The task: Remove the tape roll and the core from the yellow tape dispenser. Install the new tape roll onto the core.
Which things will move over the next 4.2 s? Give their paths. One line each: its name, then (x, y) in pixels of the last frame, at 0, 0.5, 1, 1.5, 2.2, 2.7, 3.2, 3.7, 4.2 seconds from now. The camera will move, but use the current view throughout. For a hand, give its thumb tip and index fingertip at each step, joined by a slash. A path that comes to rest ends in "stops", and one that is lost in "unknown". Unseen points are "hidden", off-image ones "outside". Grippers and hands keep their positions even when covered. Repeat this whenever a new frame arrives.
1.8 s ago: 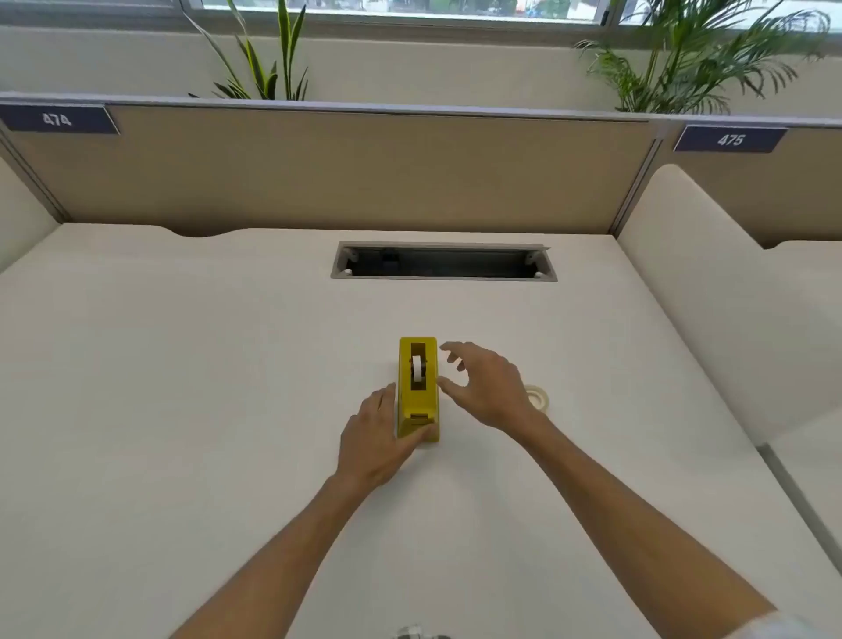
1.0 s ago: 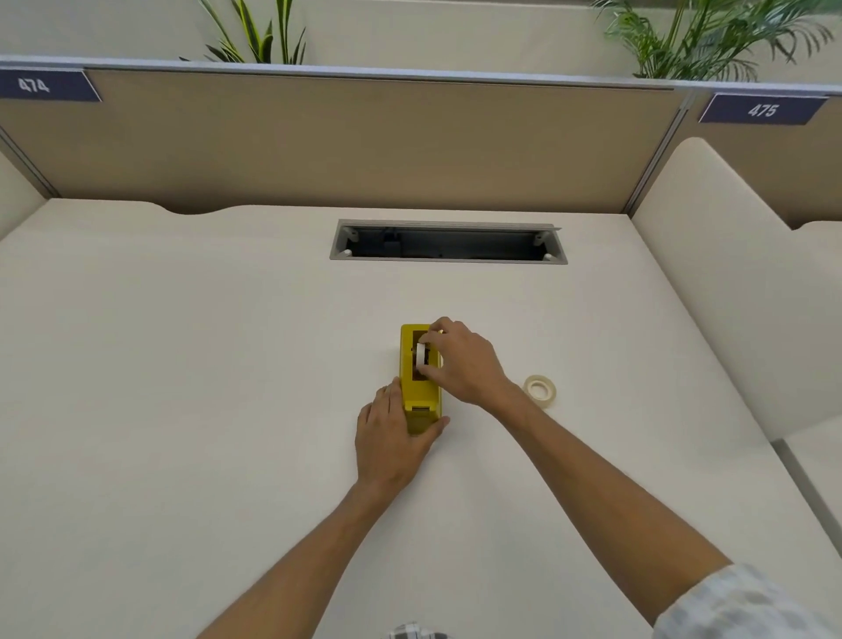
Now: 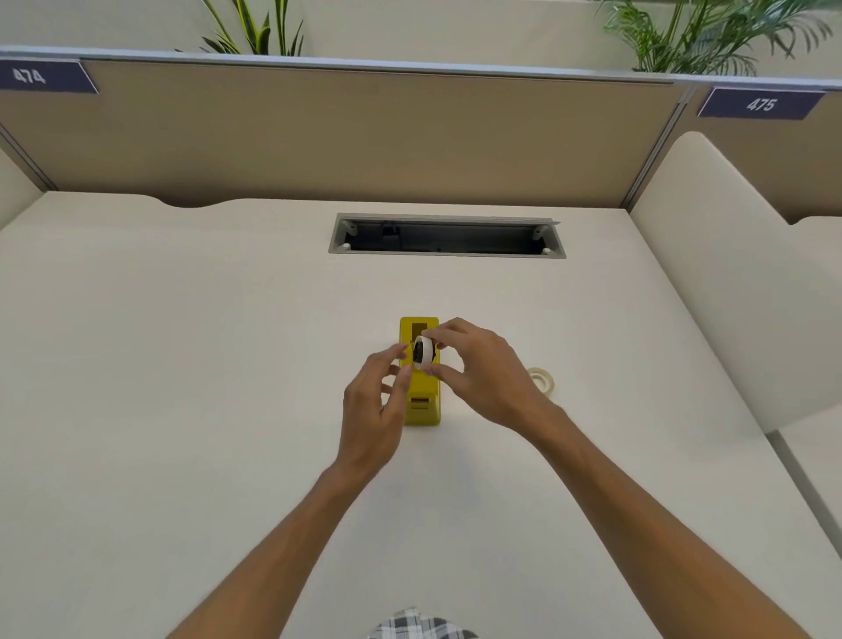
thin white tape roll: (426, 352) (441, 365) (449, 369) (466, 369) (484, 388) stops
black plastic tape core: (420, 352) (435, 363) (443, 368) (436, 364) (434, 369) (447, 381) (446, 379) stops
cream tape roll: (539, 382) (539, 382) (539, 382) (539, 382) (539, 382) (539, 382) (537, 382) (535, 383) (518, 370)
left hand: (404, 366)/(408, 347) (428, 375)/(431, 351) (434, 376)/(441, 353) (427, 369)/(428, 346) (426, 377)/(429, 353) (440, 399)/(439, 366) (439, 382)/(443, 364) (435, 393)/(442, 365) (433, 394)/(437, 364)
right hand: (423, 363)/(420, 336) (438, 382)/(432, 345) (443, 388)/(443, 349) (462, 389)/(471, 355) (473, 387)/(483, 357) (459, 379)/(449, 376) (458, 391)/(458, 363) (528, 391)/(546, 363) (522, 370)/(525, 355)

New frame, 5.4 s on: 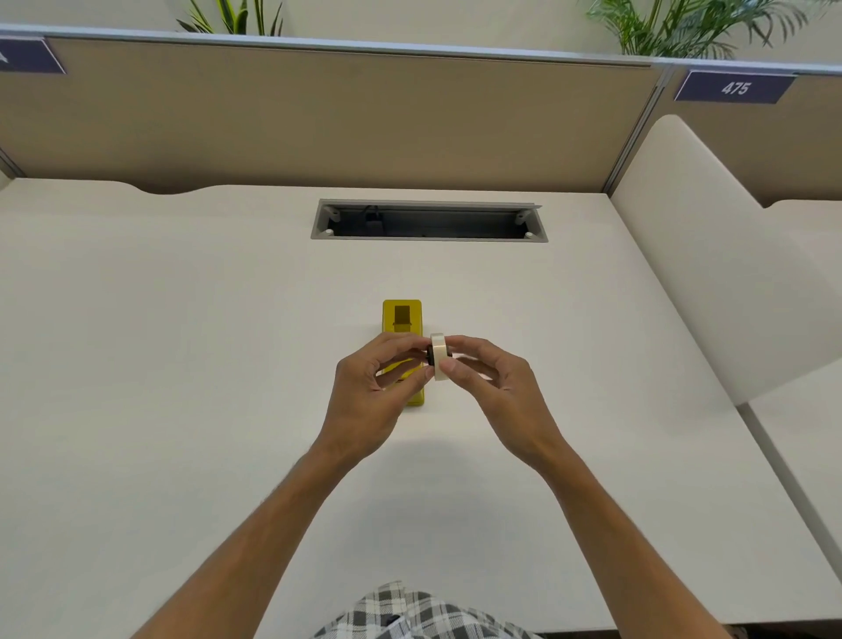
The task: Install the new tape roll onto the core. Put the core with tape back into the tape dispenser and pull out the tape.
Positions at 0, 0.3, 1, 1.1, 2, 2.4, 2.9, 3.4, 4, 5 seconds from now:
black plastic tape core: (433, 356) (437, 353) (418, 342) (415, 338) (399, 322) (399, 322) (398, 327) stops
cream tape roll: (439, 357) (444, 353) (424, 338) (420, 335) (403, 316) (404, 317) (402, 322) stops
left hand: (430, 369)/(433, 342) (433, 368)/(435, 342) (433, 363)/(424, 323) (429, 360)/(420, 322) (402, 336)/(405, 308) (400, 339)/(403, 308) (403, 339)/(403, 309) (401, 336)/(404, 312) (407, 347)/(406, 313) (407, 334)/(404, 311)
right hand: (442, 361)/(440, 343) (423, 353)/(452, 349) (419, 334)/(431, 338) (417, 332)/(427, 337) (401, 315)/(408, 324) (401, 314)/(409, 327) (404, 325)/(408, 321) (402, 328)/(407, 315) (407, 348)/(418, 313) (416, 348)/(409, 327)

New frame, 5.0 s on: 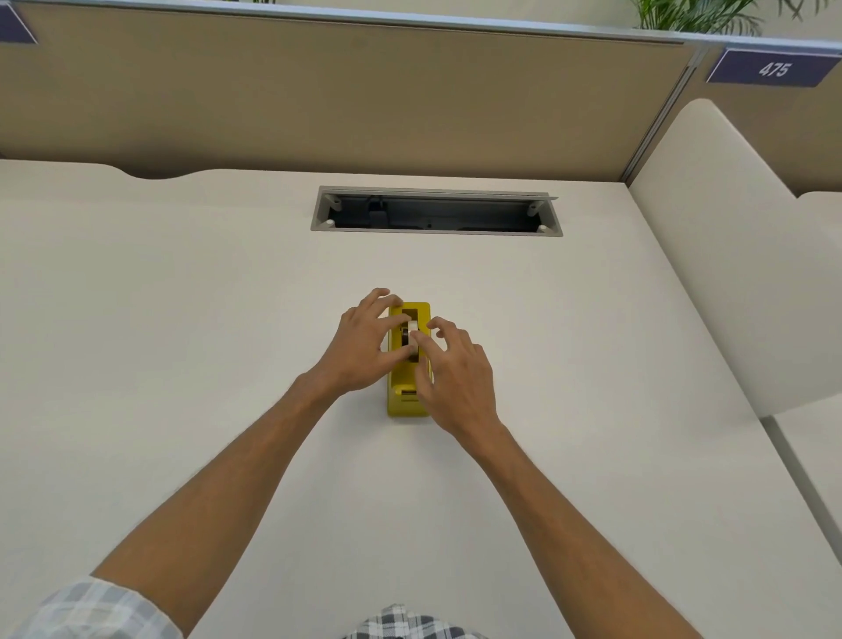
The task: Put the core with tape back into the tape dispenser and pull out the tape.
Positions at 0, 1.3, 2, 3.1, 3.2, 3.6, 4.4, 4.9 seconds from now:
right hand: (425, 358)/(418, 335) (425, 355)/(418, 335) (426, 355)/(419, 331) (424, 349)/(418, 328) (421, 345)/(417, 326) (420, 329)/(415, 323) stops

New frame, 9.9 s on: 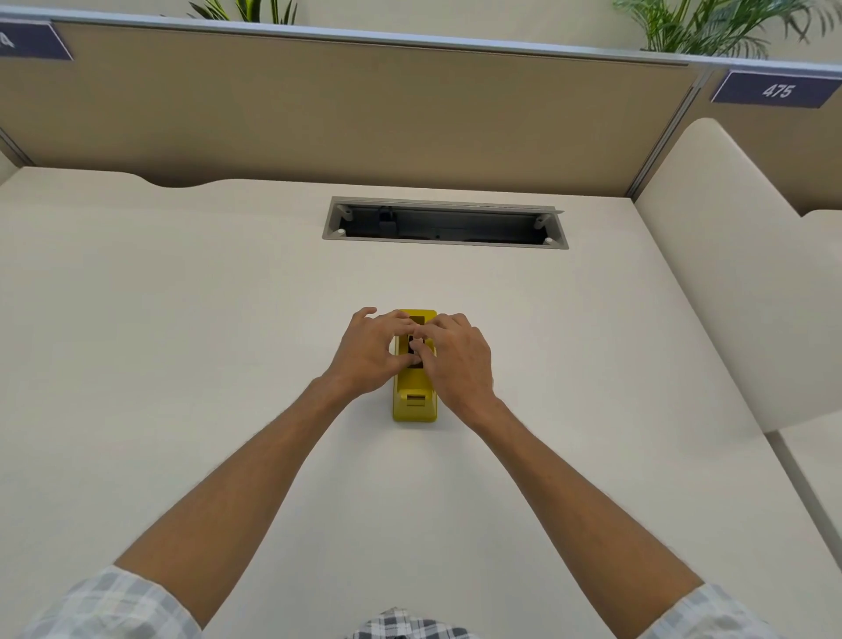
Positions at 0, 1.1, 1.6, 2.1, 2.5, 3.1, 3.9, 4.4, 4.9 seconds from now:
left hand: (422, 350)/(424, 328) (422, 353)/(424, 328) (423, 351)/(424, 327) (407, 357)/(425, 330) (403, 359)/(419, 320) (400, 352)/(415, 320) (424, 354)/(421, 325) (427, 367)/(420, 323) (425, 368)/(420, 325)
right hand: (421, 336)/(417, 336) (423, 330)/(421, 333) (424, 330)/(424, 335) (428, 341)/(425, 341) (427, 359)/(427, 364) (427, 387)/(423, 393) (427, 390)/(425, 392) (428, 389)/(428, 390) (430, 372)/(431, 374)

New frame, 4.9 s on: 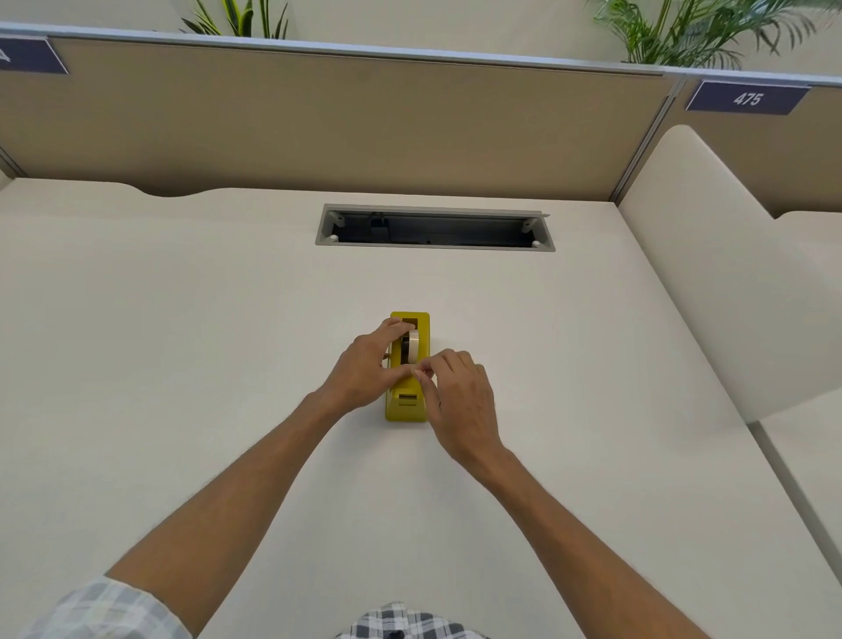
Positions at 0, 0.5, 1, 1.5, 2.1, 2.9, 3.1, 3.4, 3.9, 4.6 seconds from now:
left hand: (418, 366)/(412, 325) (417, 361)/(414, 327) (416, 353)/(414, 326) (416, 358)/(414, 322) (418, 354)/(418, 329) (418, 359)/(406, 309) (417, 359)/(406, 305) (416, 351)/(418, 323) stops
right hand: (422, 369)/(423, 372) (425, 323)/(424, 326) (420, 319)/(419, 322) (418, 322)/(419, 329) (421, 324)/(421, 330) (416, 325)/(418, 330) (416, 327)/(417, 331) (417, 331)/(415, 338) (416, 336)/(411, 338) (419, 345)/(413, 346)

